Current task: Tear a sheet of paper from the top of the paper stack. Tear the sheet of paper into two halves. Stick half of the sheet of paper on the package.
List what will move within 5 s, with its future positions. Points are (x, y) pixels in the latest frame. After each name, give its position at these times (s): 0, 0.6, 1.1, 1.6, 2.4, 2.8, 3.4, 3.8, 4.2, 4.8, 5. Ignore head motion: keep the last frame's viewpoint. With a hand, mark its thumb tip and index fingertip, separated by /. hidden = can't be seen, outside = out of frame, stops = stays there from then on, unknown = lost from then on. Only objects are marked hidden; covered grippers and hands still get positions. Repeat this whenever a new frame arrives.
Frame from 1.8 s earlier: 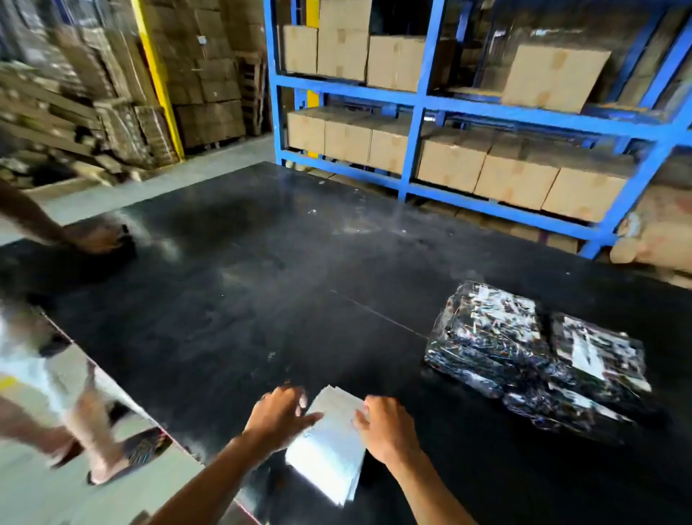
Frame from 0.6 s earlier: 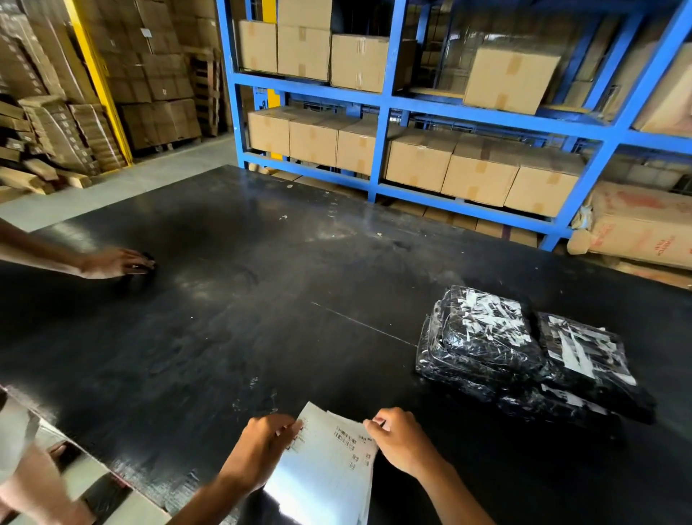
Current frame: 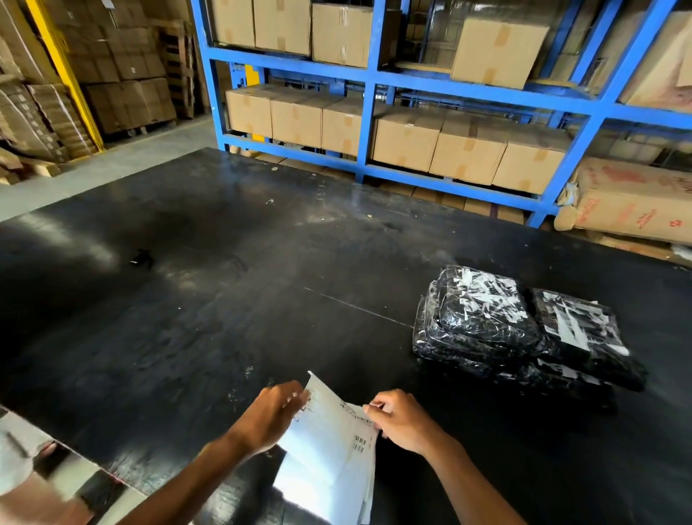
white shipping label: (328, 431) (336, 337) (385, 279) (448, 286) (424, 291) (406, 304) (478, 279) (515, 284) (580, 280) (552, 258) (529, 271)
translucent label backing paper: hidden hidden hidden hidden (515, 273) (533, 260) (398, 464) (396, 442) stops
left hand: (310, 386)/(301, 408) (309, 314)/(313, 334) (346, 256)/(348, 278) (398, 246)/(393, 250) (389, 282)/(385, 306) (365, 272)/(367, 296) (409, 279)/(419, 297) (446, 305)/(445, 281) (484, 269)/(485, 251) (492, 251)/(495, 258) (481, 270)/(482, 273)
right hand: (365, 407)/(373, 422) (367, 347)/(359, 368) (418, 308)/(407, 314) (450, 290)/(438, 289) (567, 246)/(562, 242) (536, 272)/(521, 280) (422, 451)/(418, 461) (478, 336)/(461, 330) (555, 275)/(557, 267) (528, 260)/(522, 257) (510, 279)/(509, 280)

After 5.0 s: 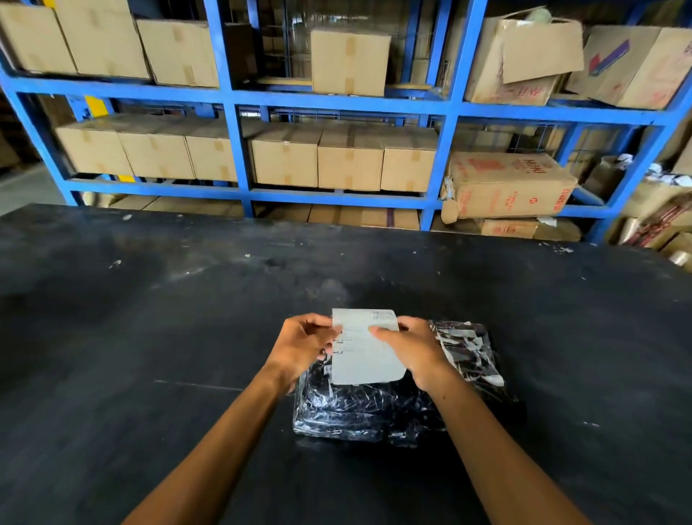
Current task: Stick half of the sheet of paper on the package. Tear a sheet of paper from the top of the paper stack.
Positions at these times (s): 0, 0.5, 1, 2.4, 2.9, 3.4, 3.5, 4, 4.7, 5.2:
white shipping label: (365, 346) (360, 347) (362, 347) outside outside stops
black plastic-wrapped package: (355, 384) (355, 384) (355, 384) outside outside stops
left hand: (338, 329)/(340, 332) (339, 338)/(331, 328) (358, 362)/(347, 322) outside outside outside outside outside outside (51, 475)/(53, 517)
right hand: (373, 330)/(374, 329) (374, 344)/(382, 335) (369, 372)/(380, 325) outside outside/(321, 520) outside outside outside outside outside

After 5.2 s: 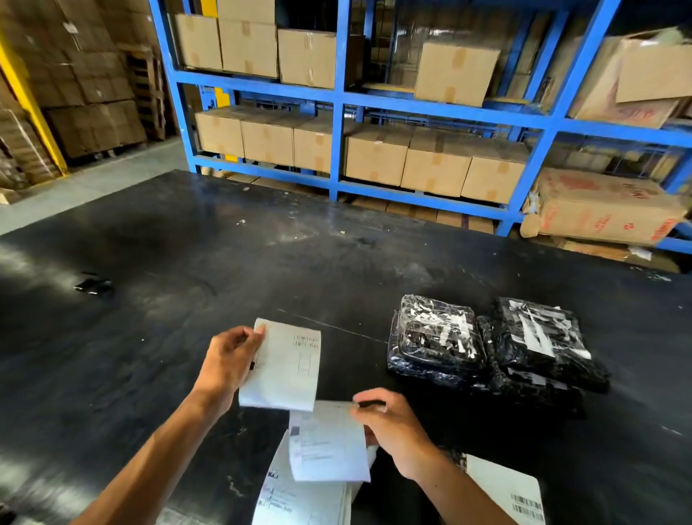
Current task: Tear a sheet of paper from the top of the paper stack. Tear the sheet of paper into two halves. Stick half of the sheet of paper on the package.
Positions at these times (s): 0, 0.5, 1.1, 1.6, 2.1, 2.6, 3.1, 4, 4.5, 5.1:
white shipping label: (282, 365) (312, 363) (341, 342) (354, 333) (411, 370) (353, 324) (318, 318) (362, 272) (390, 297) (498, 304)
white shipping label: (329, 442) (326, 456) stops
translucent label backing paper: hidden hidden hidden hidden hidden (396, 320) (413, 299) (379, 458) (373, 474) (373, 474)
left hand: (264, 325)/(265, 350) (286, 318)/(293, 339) (317, 301)/(326, 316) (337, 295)/(339, 320) (402, 322)/(396, 334) (329, 320)/(325, 339) (273, 313)/(275, 329) (319, 292)/(328, 297) (353, 319)/(357, 307) (424, 306)/(423, 297)
right hand: (351, 413)/(351, 403) (349, 414)/(342, 418) (388, 373)/(381, 375) (402, 350)/(391, 355) (402, 329)/(388, 329) (432, 290)/(432, 295) (454, 269)/(456, 272) (398, 427)/(397, 441) (370, 400)/(375, 412) (502, 305)/(503, 295)

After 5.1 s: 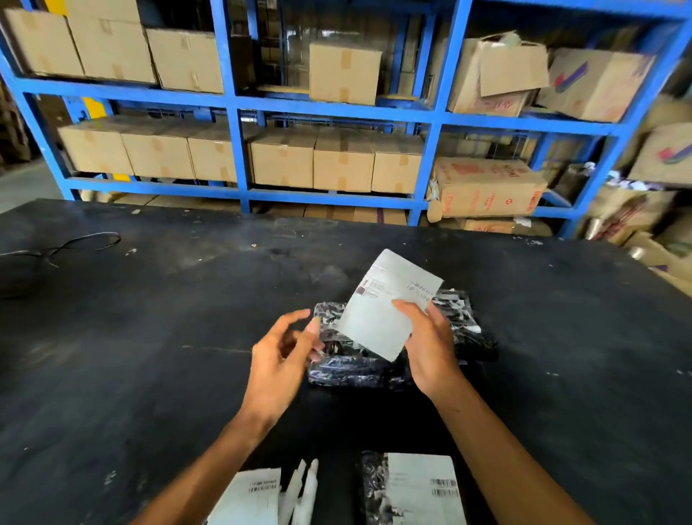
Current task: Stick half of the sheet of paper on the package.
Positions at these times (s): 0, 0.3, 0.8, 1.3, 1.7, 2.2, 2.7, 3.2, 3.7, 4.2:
white shipping label: (388, 304) (473, 311) (529, 286) (505, 282) (502, 285) (503, 283) (497, 287) (569, 332) outside outside
black plastic-wrapped package: (460, 323) (460, 323) (460, 323) (460, 323) (460, 323) (460, 323) (456, 317) (511, 350) outside outside
left hand: (314, 323)/(316, 312) (405, 304)/(410, 308) (442, 301)/(445, 297) (430, 305)/(427, 297) (432, 305)/(424, 291) (440, 310)/(417, 290) (429, 306)/(409, 288) (466, 324)/(446, 314) (530, 509)/(520, 499) outside/(511, 500)
right hand: (393, 304)/(393, 294) (442, 314)/(432, 301) (482, 301)/(474, 302) (462, 306)/(458, 305) (461, 306)/(467, 291) (458, 320)/(457, 286) (456, 301)/(468, 285) (506, 318)/(512, 302) (586, 507)/(587, 477) (577, 508)/(569, 481)

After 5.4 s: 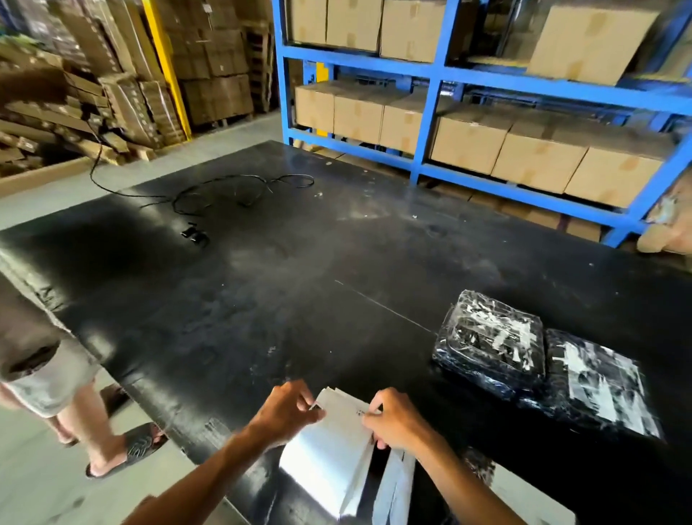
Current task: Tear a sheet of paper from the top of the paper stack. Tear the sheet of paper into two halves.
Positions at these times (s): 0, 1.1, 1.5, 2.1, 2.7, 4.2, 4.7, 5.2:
white shipping label: (327, 449) (350, 365) (373, 343) (383, 347) (410, 401) (421, 291) (455, 331) (518, 333)
left hand: (325, 409)/(312, 405) (317, 333)/(316, 350) (336, 309)/(341, 323) (346, 314)/(345, 310) (386, 332)/(385, 347) (358, 302)/(372, 304) (418, 341)/(429, 317) (453, 302)/(465, 311)
right hand: (367, 414)/(373, 421) (359, 370)/(352, 391) (384, 368)/(372, 373) (387, 362)/(378, 358) (385, 351)/(375, 350) (408, 470)/(413, 476) (455, 365)/(441, 366) (547, 326)/(547, 315)

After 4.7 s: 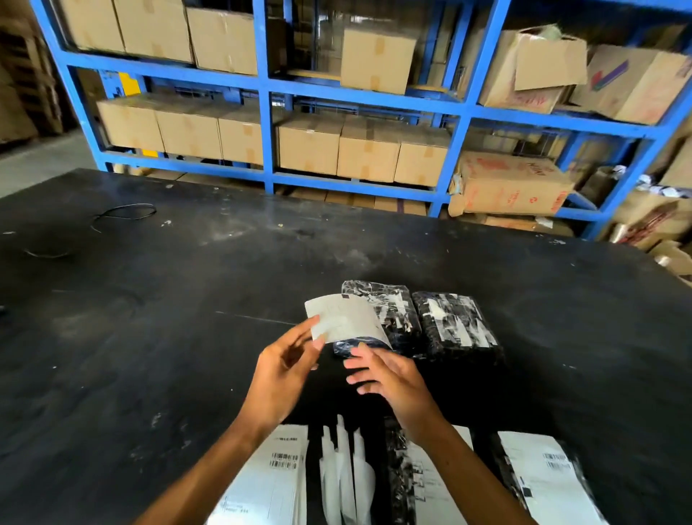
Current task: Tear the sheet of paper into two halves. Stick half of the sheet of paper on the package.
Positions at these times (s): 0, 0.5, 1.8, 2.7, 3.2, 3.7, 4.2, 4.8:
white shipping label: (348, 319) (405, 292) (381, 304) (380, 304) (378, 302) (403, 281) (450, 327) (449, 466)
black plastic-wrapped package: (385, 311) (385, 311) (385, 311) (385, 311) (377, 304) (400, 286) (448, 335) (449, 479)
left hand: (322, 341)/(324, 316) (341, 294)/(353, 299) (368, 296)/(363, 290) (376, 304)/(367, 280) (359, 289)/(359, 276) (374, 267)/(378, 246) (412, 308)/(419, 277) (414, 450)/(415, 415)
right hand: (359, 350)/(347, 356) (415, 290)/(413, 281) (385, 304)/(397, 294) (381, 318)/(389, 284) (380, 303)/(394, 269) (413, 280)/(424, 254) (472, 323)/(479, 297) (472, 459)/(471, 428)

